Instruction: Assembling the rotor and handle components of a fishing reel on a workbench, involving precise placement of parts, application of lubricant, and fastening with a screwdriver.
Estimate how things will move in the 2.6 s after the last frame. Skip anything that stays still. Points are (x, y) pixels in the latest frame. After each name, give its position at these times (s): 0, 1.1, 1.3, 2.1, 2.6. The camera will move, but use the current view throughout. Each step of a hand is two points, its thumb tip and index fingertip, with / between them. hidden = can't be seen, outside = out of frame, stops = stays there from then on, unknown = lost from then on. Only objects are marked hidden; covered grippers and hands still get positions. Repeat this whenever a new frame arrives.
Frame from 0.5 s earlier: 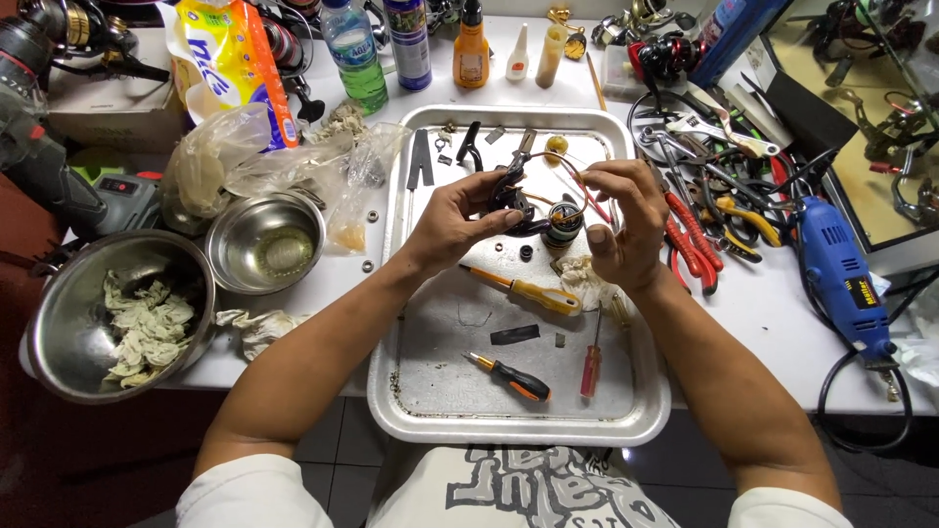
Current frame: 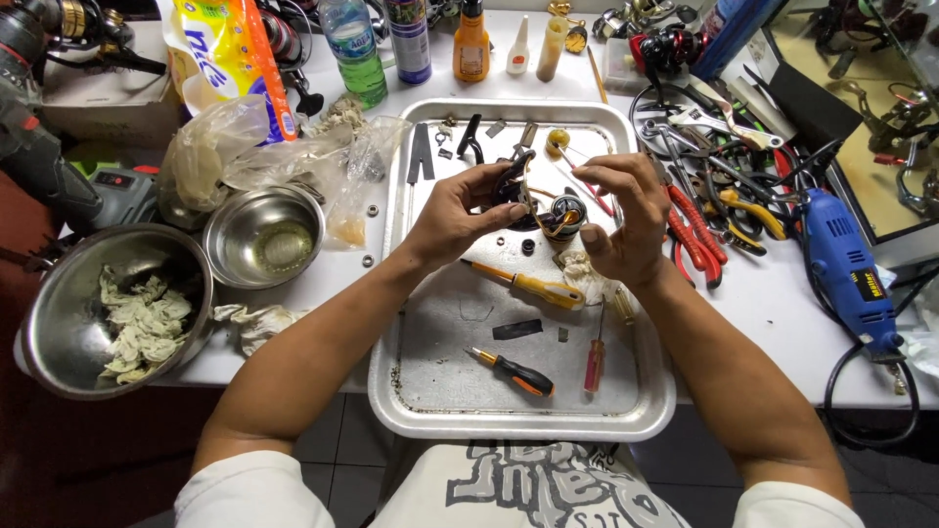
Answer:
black fishing reel rotor with gold bail wire: (518, 189) (517, 187) (515, 190) (503, 178) (486, 184)
left hand: (523, 210)/(520, 168) (520, 210)/(516, 168) (522, 215)/(518, 168) (511, 200)/(499, 157) (478, 207)/(469, 179)
right hand: (584, 237)/(573, 165) (540, 251)/(557, 183) (562, 217)/(564, 172) (589, 183)/(583, 153) (610, 247)/(616, 228)

